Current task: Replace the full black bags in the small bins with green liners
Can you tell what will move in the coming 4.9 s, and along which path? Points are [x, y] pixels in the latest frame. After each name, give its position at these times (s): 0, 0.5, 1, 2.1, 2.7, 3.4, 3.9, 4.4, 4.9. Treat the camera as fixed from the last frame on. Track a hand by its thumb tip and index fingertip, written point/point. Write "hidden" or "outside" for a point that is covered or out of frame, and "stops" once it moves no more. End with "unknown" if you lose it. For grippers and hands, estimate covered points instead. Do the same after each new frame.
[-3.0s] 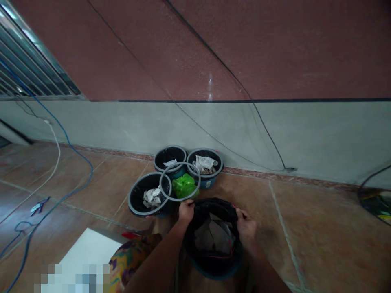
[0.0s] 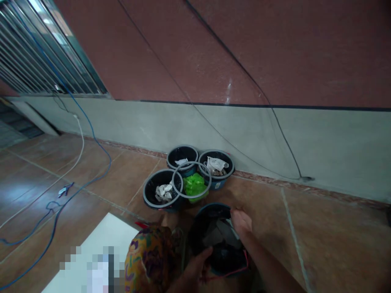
black bag with red drawstring: [221, 240] [219, 241] [221, 247] [229, 252] [228, 250] [226, 245] [228, 245] [226, 246] [223, 245]
right hand: [233, 213]/[231, 214] [240, 216]/[237, 220] [258, 210]/[254, 211] [237, 230]/[231, 225] [230, 221]/[231, 231] [244, 212]/[241, 215] [243, 216]/[239, 222] [228, 218]/[225, 221] [236, 242]/[233, 247]

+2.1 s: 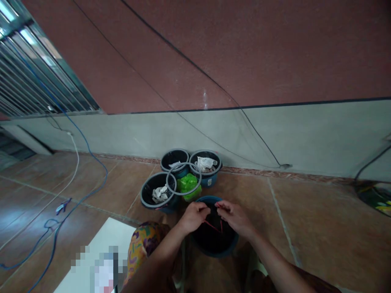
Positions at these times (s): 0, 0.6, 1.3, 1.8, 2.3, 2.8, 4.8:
left hand: [209, 210]/[208, 218] [205, 206]/[210, 201] [205, 205]/[209, 213] [206, 200]/[210, 207] [223, 222]/[225, 228] [213, 216]/[217, 220] [205, 215]/[204, 222]
right hand: [218, 211]/[215, 209] [212, 204]/[214, 213] [224, 196]/[223, 200] [222, 199]/[221, 205] [211, 202]/[210, 206] [222, 225]/[221, 230] [227, 216]/[228, 219]

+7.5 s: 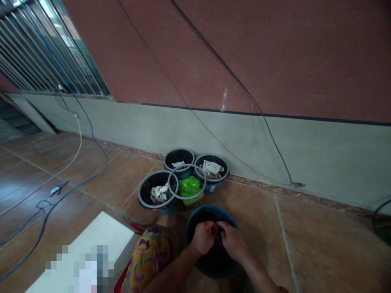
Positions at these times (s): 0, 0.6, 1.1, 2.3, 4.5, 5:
black bag with red drawstring: [214, 247] [215, 248] [214, 248] [214, 243] [266, 219] [235, 200]
left hand: [213, 236]/[217, 237] [213, 232]/[217, 232] [214, 235]/[216, 237] [215, 250]/[213, 247] [255, 209]/[257, 202] [220, 190]/[221, 182]

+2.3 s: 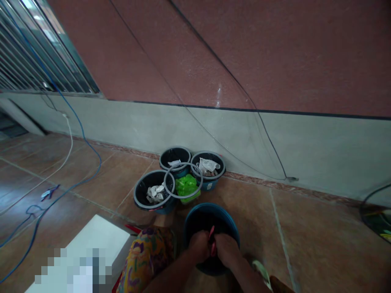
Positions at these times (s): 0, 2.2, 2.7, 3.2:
black bag with red drawstring: [211, 241] [261, 216] [231, 198] [220, 191]
left hand: [213, 248]/[211, 245] [250, 206]/[252, 199] [216, 188]/[217, 180] [194, 189]/[194, 184]

